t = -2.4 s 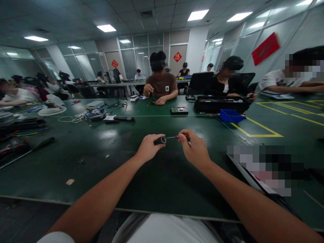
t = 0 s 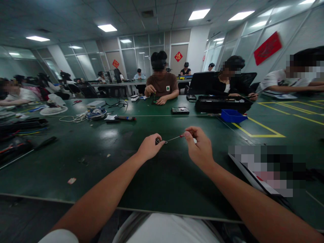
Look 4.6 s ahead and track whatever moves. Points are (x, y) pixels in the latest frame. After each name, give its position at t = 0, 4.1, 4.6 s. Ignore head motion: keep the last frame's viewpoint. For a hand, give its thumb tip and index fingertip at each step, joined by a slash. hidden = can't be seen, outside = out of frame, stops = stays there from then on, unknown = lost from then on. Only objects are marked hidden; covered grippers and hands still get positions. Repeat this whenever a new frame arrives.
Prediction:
black cylindrical device with silver rim: (158, 141) (51, 141) (147, 137)
small red-handled screwdriver: (180, 136) (175, 140) (174, 144)
left hand: (164, 141)/(162, 140) (64, 141)/(60, 138) (151, 143)/(152, 137)
right hand: (186, 132)/(185, 131) (178, 136)/(176, 134) (177, 137)/(176, 140)

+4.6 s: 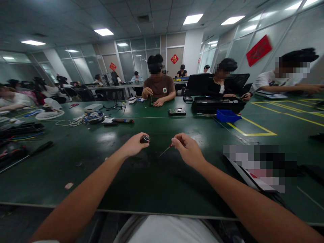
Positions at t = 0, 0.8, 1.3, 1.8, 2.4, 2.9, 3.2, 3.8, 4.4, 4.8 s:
black cylindrical device with silver rim: (144, 139) (161, 145) (159, 142) stops
small red-handled screwdriver: (171, 146) (177, 139) (177, 136) (176, 137) (175, 140) (176, 139) (176, 140) (179, 136) (177, 137) (176, 138)
left hand: (149, 145)/(149, 139) (165, 150)/(168, 144) (164, 147)/(165, 138) stops
right hand: (173, 138)/(173, 141) (180, 134)/(178, 135) (182, 130)/(180, 133) (180, 133)/(178, 134) (176, 136)/(176, 139) (178, 136)/(176, 134) (179, 135)/(177, 135) (184, 128)/(183, 132) (181, 131)/(179, 134) (178, 135)/(177, 137)

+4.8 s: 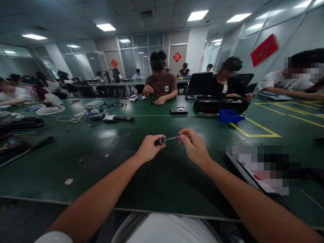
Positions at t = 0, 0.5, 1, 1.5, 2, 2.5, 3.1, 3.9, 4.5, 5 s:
right hand: (181, 133)/(178, 136) (184, 128)/(182, 133) (186, 127)/(184, 131) (181, 133)/(179, 135) (182, 132)/(182, 130) (186, 127)/(185, 131) (184, 130)/(182, 133) (186, 127)/(184, 132) (185, 130)/(182, 132) (182, 132)/(179, 134)

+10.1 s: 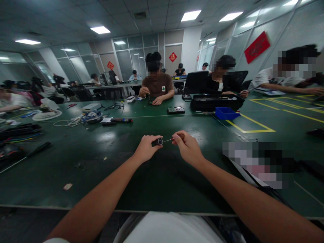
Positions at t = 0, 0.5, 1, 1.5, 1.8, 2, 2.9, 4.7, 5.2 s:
black cylindrical device with silver rim: (157, 142) (157, 143) (157, 142) (157, 142) (158, 143) (157, 143) (156, 140) (71, 140) (58, 145)
left hand: (162, 146)/(163, 137) (162, 147)/(163, 138) (162, 146)/(163, 138) (162, 147)/(164, 138) (162, 147)/(164, 139) (161, 147)/(164, 139) (160, 144)/(160, 138) (70, 136)/(73, 135) (57, 144)/(57, 142)

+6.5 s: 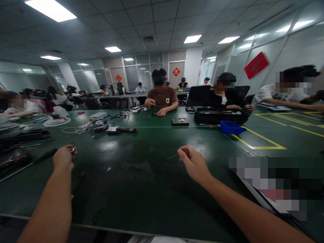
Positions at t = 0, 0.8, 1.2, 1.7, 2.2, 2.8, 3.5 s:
black cylindrical device with silver rim: (72, 150) (92, 143) (152, 143) (161, 152) (162, 153) (165, 144) (164, 147)
small red-handled screwdriver: (178, 155) (177, 153) (177, 151) (180, 148) (179, 149) (183, 142) (181, 143)
left hand: (73, 151)/(73, 147) (98, 141)/(96, 137) (157, 150)/(159, 143) (165, 157)/(167, 148) (165, 158)/(168, 148) (169, 149)/(172, 139) (167, 151)/(169, 142)
right hand: (179, 150)/(178, 154) (178, 150)/(177, 153) (179, 148)/(179, 150) (185, 145)/(182, 144) (182, 146)/(181, 145) (185, 140)/(184, 141) (186, 139)/(185, 138)

